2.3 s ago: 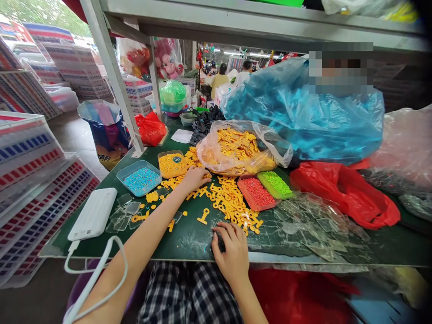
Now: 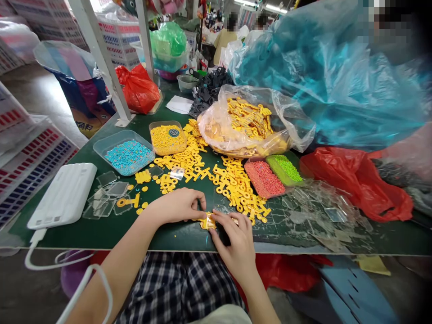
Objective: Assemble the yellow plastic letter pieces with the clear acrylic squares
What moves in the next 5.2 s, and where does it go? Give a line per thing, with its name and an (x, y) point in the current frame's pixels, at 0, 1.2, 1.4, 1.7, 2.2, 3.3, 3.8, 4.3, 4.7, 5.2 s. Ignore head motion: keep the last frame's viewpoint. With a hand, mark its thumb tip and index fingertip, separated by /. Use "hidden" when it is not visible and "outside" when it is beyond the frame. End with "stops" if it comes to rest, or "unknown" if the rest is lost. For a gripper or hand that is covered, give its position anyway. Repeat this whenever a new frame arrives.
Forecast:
clear acrylic square: hidden (225, 215) (225, 210) (221, 204) (225, 208) (224, 210) (224, 210) (223, 210) stops
left hand: (206, 216)/(203, 213) (219, 225)/(213, 227) (218, 203)/(214, 206) (218, 201)/(214, 204) (225, 208)/(220, 211) (225, 208)/(219, 212) (228, 207)/(218, 212) (225, 212)/(215, 217) (222, 214)/(213, 217) (221, 212)/(212, 215)
right hand: (214, 227)/(210, 217) (234, 222)/(225, 214) (225, 216)/(225, 204) (220, 209)/(218, 204) (228, 209)/(224, 213) (228, 212)/(223, 217) (225, 213)/(221, 216) stops

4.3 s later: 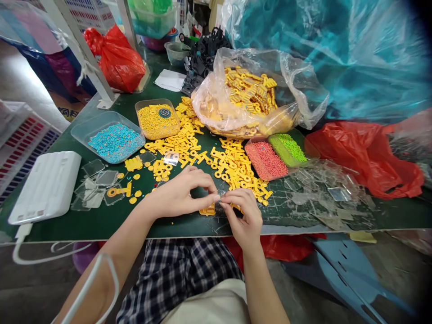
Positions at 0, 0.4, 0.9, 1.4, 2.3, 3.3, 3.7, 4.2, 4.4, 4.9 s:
left hand: (223, 199)/(212, 204) (219, 200)/(210, 205) (218, 199)/(208, 202) (218, 200)/(209, 205) (216, 206)/(211, 211) (218, 204)/(207, 214) (219, 199)/(208, 210) (220, 195)/(211, 205) stops
right hand: (223, 201)/(219, 204) (220, 201)/(216, 204) (220, 201)/(215, 204) (221, 203)/(216, 206) (220, 205)/(215, 211) (217, 206)/(213, 212) (219, 205)/(213, 208) (218, 202)/(216, 206) (218, 200)/(218, 206) (220, 199)/(217, 202)

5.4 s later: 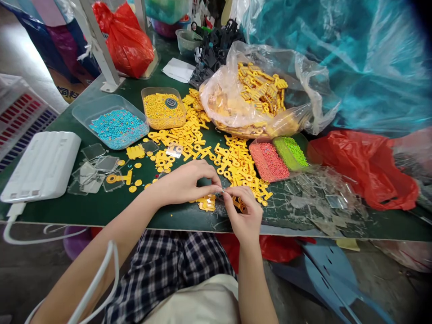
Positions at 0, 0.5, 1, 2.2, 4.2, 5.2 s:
yellow ridged plastic piece with ring handle: (207, 203) (207, 203) (201, 204) (196, 187) (202, 185) (207, 182)
clear acrylic square: (223, 190) (222, 192) (165, 180) stops
left hand: (221, 190)/(217, 192) (221, 191)/(218, 195) (180, 146)/(179, 152) (113, 107)/(107, 102) (126, 135)/(120, 134) (207, 174)/(207, 175)
right hand: (225, 192)/(221, 196) (225, 193)/(222, 197) (209, 203)/(207, 194) (196, 192)/(197, 176) (208, 187)/(204, 181) (208, 184)/(207, 172)

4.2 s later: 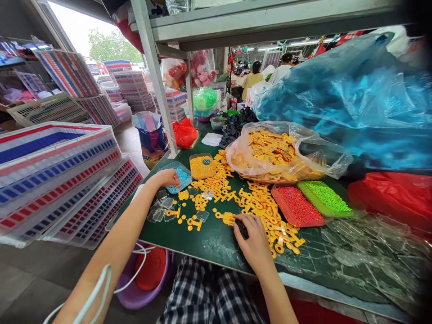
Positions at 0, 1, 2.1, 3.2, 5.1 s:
left hand: (181, 183)/(177, 183) (234, 213)/(235, 214) (228, 201)/(228, 203) (216, 166)/(209, 167) (228, 205)/(228, 207)
right hand: (234, 223)/(232, 219) (235, 222)/(234, 211) (233, 221)/(233, 214) (232, 220)/(231, 214) (311, 208)/(311, 210)

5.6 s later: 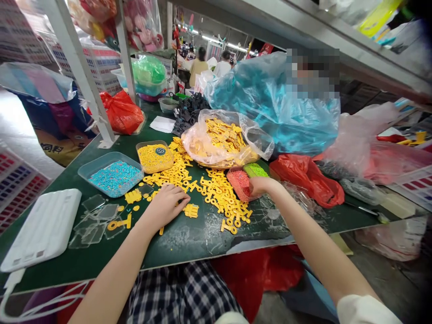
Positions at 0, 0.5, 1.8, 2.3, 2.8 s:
left hand: (189, 199)/(188, 201) (192, 205)/(191, 205) stops

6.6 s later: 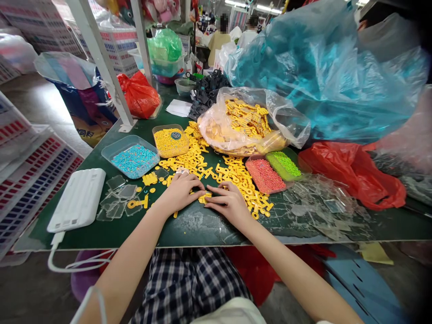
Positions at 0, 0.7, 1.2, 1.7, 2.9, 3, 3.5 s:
clear acrylic square: hidden hidden hidden hidden (302, 180) (284, 185) (221, 194)
left hand: (205, 191)/(203, 192) (206, 192)/(203, 193) (206, 192)/(203, 193) (209, 184)/(209, 182) (219, 195)/(218, 196) (222, 200)/(221, 199) (222, 203)/(224, 188)

